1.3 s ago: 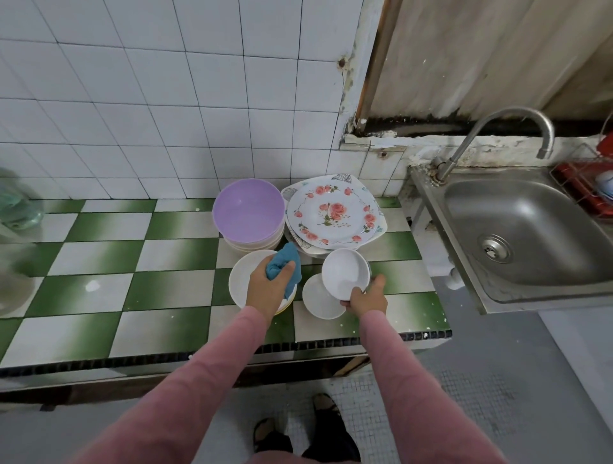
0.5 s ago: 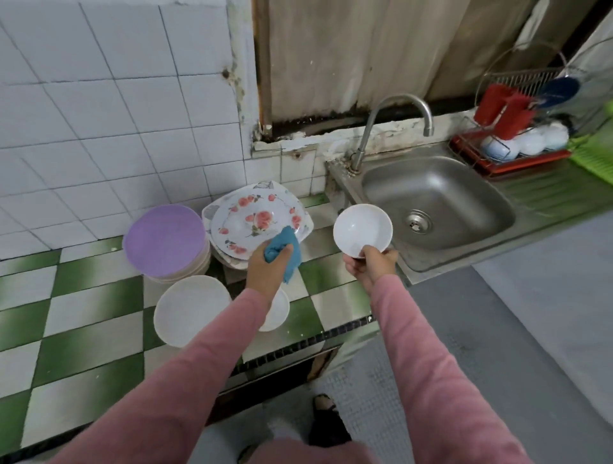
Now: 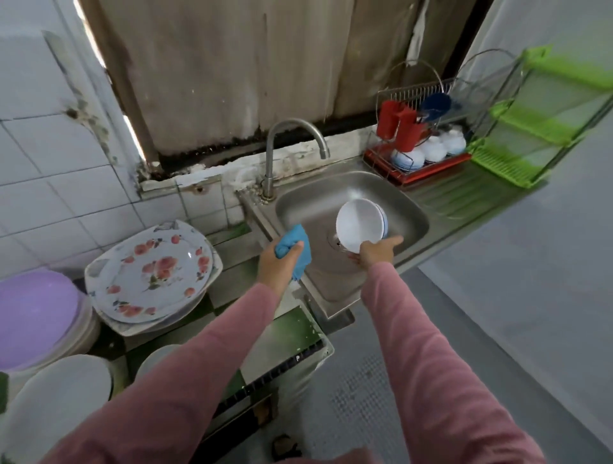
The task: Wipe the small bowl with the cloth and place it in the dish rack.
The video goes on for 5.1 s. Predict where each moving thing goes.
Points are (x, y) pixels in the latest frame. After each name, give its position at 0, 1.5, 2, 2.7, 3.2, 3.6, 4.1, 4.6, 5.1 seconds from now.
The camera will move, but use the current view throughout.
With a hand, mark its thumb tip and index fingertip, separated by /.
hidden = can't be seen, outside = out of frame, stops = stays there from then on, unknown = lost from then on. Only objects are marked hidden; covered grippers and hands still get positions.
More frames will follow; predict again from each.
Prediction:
blue cloth: (295, 249) (157, 250) (118, 282) (133, 297) (115, 276) (114, 280) (107, 302) (94, 283) (137, 314)
small white bowl with blue stripes: (361, 226) (210, 257) (101, 287) (120, 289) (101, 287) (111, 280) (126, 282) (95, 292) (126, 288)
left hand: (300, 243)/(295, 239) (161, 250)/(150, 242) (118, 283)/(132, 274) (129, 299)/(143, 304) (120, 275)/(99, 258) (129, 293)/(111, 264) (113, 297)/(119, 299) (95, 276)/(99, 271) (144, 328)/(141, 300)
right hand: (369, 252)/(388, 238) (214, 251)/(210, 256) (136, 252)/(98, 283) (141, 257)/(119, 286) (130, 256)/(115, 270) (132, 248)/(106, 274) (141, 250)/(120, 276) (114, 268)/(95, 287) (130, 252)/(119, 280)

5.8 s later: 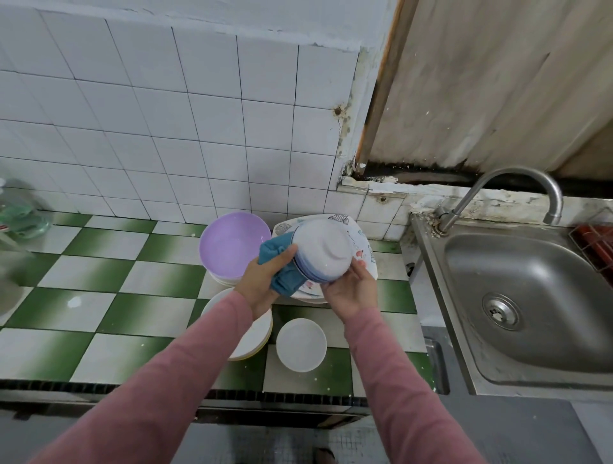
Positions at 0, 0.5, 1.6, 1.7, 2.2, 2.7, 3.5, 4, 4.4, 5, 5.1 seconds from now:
blue cloth: (281, 263) (304, 227) (312, 228) (302, 220) (334, 223) (301, 223) (322, 239) (358, 288) (505, 323) outside outside
small white bowl with blue stripes: (322, 251) (315, 248) (323, 262) (322, 250) (338, 253) (328, 251) (328, 276) (396, 288) (542, 348) outside outside
left hand: (293, 247)/(295, 243) (306, 224)/(307, 216) (313, 222)/(316, 220) (297, 215)/(306, 224) (333, 239)/(333, 208) (295, 223)/(306, 228) (317, 231)/(325, 233) (363, 264)/(383, 273) (534, 303)/(550, 324) outside outside
right hand: (341, 255)/(331, 247) (315, 241)/(307, 246) (332, 236)/(319, 239) (346, 232)/(334, 232) (343, 222)/(342, 224) (360, 237)/(346, 232) (347, 256)/(336, 250) (444, 274)/(420, 276) (545, 346)/(580, 335) outside outside

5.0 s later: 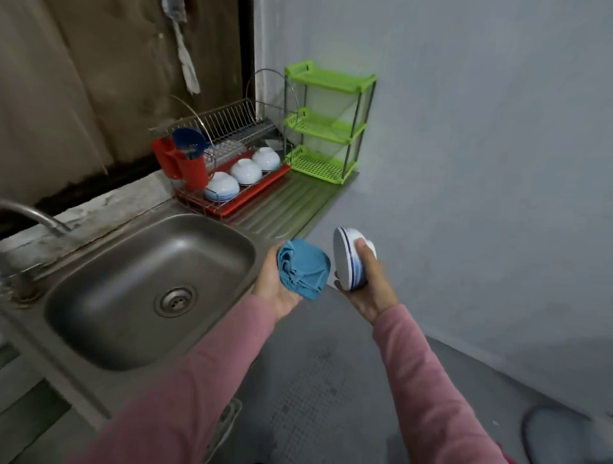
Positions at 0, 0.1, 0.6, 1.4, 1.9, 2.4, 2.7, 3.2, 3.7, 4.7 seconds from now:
blue cloth: (303, 268) (309, 257) (313, 187) (246, 165) (242, 167) (245, 165) (245, 172) (230, 271) outside outside
small white bowl with blue stripes: (352, 258) (355, 251) (342, 183) (266, 158) (237, 154) (242, 151) stops
left hand: (287, 242)/(312, 249) (286, 237)/(312, 241) (299, 171)/(314, 177) (253, 167)/(238, 159) (252, 166)/(237, 166) (254, 163)/(238, 160) (254, 170)/(240, 168) (236, 264)/(227, 269) outside outside
right hand: (353, 241)/(351, 242) (351, 236)/(352, 241) (334, 172)/(340, 183) (263, 164)/(268, 150) (264, 172)/(261, 174) (248, 159)/(252, 152) (257, 166)/(252, 160) (233, 256)/(227, 260) (166, 415)/(163, 425) outside

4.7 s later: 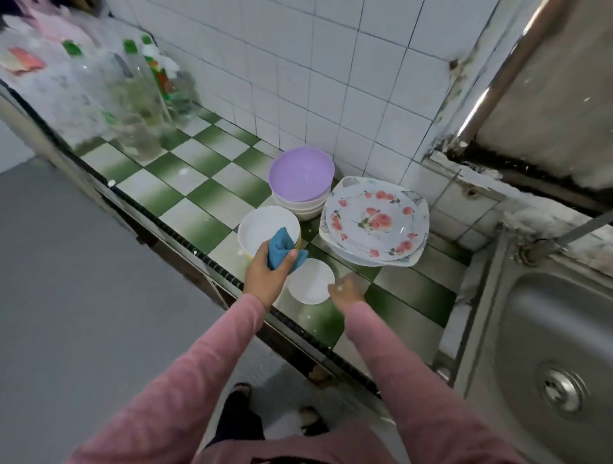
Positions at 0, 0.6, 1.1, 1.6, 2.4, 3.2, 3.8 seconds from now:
blue cloth: (284, 250) (272, 230) (318, 227) (454, 265) (563, 334) (538, 315) (464, 254)
small white bowl with blue stripes: (310, 280) (313, 281) (349, 274) (524, 317) outside outside (463, 275)
left hand: (295, 249)/(284, 243) (278, 234)/(276, 228) (323, 232)/(322, 218) (466, 277)/(459, 263) (581, 353)/(567, 330) (555, 330)/(545, 312) (466, 269)/(468, 233)
right hand: (329, 286)/(344, 279) (322, 301)/(327, 297) (358, 297)/(364, 292) (520, 350)/(539, 350) outside (567, 371)/outside (472, 268)/(447, 262)

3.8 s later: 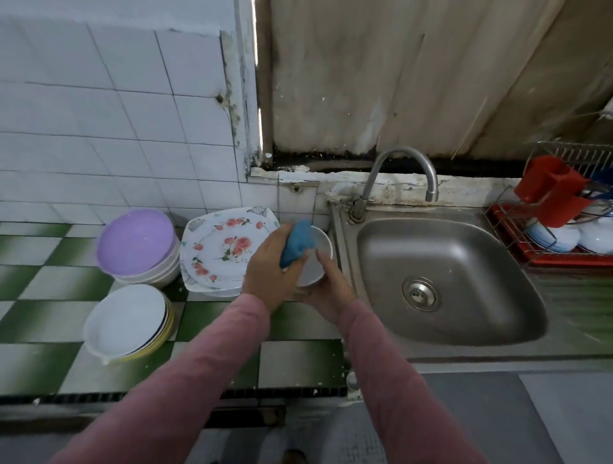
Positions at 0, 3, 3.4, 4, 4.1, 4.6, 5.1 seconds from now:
blue cloth: (299, 242) (219, 263) (218, 278) (181, 256) (183, 248) (210, 214) (222, 214)
small white bowl with blue stripes: (310, 256) hidden hidden (224, 242) (228, 236) (207, 251) (224, 243)
left hand: (305, 252)/(293, 225) (224, 286)/(227, 243) (223, 288)/(218, 269) (184, 235)/(196, 234) (170, 225)/(183, 228) (203, 202)/(214, 207) (222, 212)/(226, 196)

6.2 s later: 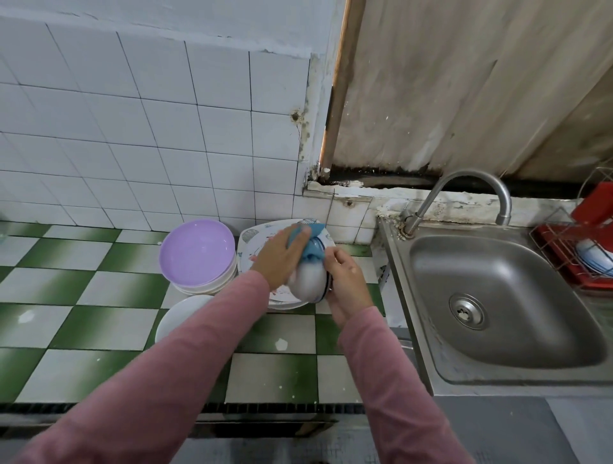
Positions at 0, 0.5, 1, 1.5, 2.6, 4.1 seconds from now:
blue cloth: (308, 241) (291, 237) (298, 245) (319, 246) (382, 285) outside
small white bowl with blue stripes: (310, 275) (319, 260) (328, 267) (332, 260) (421, 292) outside
left hand: (310, 227)/(313, 235) (293, 216)/(300, 229) (303, 229)/(308, 236) (334, 255)/(317, 222) (393, 271)/(396, 276) outside
right hand: (323, 249)/(314, 254) (347, 260)/(337, 251) (331, 248)/(333, 252) (352, 252)/(309, 253) (452, 287)/(400, 276) outside

